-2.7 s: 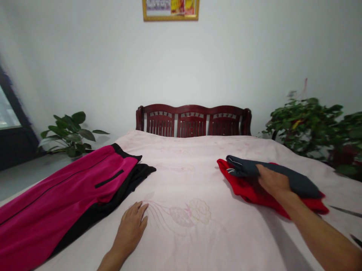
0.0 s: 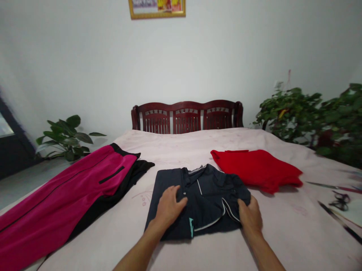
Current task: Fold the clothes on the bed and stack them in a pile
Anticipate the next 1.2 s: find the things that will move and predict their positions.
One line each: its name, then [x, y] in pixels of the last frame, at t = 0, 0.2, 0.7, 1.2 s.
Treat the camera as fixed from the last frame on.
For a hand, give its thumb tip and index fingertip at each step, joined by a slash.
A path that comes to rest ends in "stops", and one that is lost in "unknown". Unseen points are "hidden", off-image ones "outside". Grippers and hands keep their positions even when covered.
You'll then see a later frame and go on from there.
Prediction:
navy garment with teal and white stripes: [197, 202] [196, 201] [181, 203] [170, 208]
left hand: [182, 200]/[178, 188] [190, 215]/[187, 193] [127, 193]/[128, 184] [125, 207]/[120, 197]
right hand: [241, 198]/[246, 194] [240, 197]/[246, 193] [240, 197]/[246, 193] [224, 181]/[228, 179]

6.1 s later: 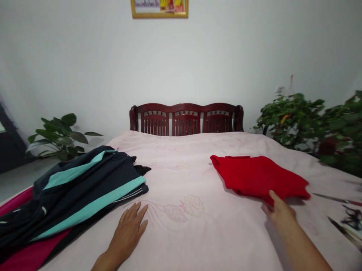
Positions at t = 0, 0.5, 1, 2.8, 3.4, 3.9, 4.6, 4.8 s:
red buttoned child's coat: hidden hidden [227, 153] hidden [180, 208] [184, 204] [187, 209] [187, 209]

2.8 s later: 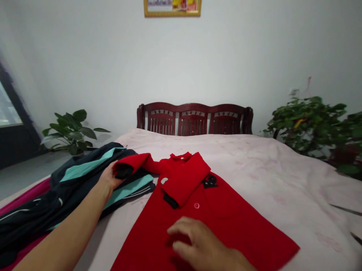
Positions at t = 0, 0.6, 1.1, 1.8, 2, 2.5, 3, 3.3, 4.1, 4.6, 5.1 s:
right hand: [179, 246]/[167, 230] [206, 169]/[202, 169] unknown

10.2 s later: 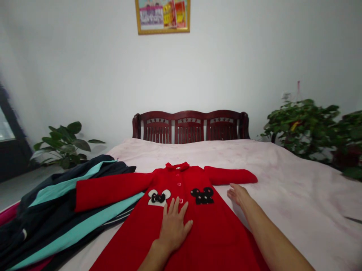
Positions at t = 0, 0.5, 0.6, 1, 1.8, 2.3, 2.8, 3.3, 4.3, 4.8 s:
red buttoned child's coat: [183, 218] hidden hidden hidden [184, 214] [184, 213] [181, 217] [180, 218] [183, 233] [185, 234]
left hand: [191, 219]/[188, 202] [191, 222]/[189, 203] [191, 222]/[189, 203] [192, 221]/[189, 203] [178, 210]/[180, 198] [93, 192]/[73, 190] [126, 154]/[123, 155] [172, 182]/[170, 174] [93, 260]/[103, 246] [107, 246]/[134, 234]

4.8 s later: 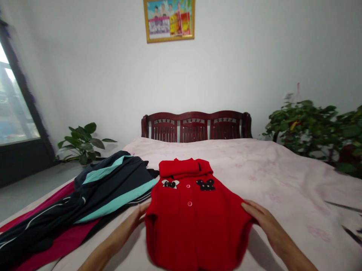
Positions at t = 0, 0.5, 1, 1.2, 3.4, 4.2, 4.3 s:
red buttoned child's coat: [192, 212] [191, 205] [195, 186] [205, 203] [199, 199] [197, 195] [196, 195]
left hand: [143, 206]/[156, 205] [152, 234]/[174, 219] [171, 178]/[177, 177] [166, 192]/[173, 193] [153, 202]/[164, 195] [189, 212]/[186, 221] [191, 205]/[183, 215]
right hand: [240, 202]/[232, 200] [233, 243]/[219, 224] [222, 182]/[214, 175] [240, 190]/[229, 181] unknown

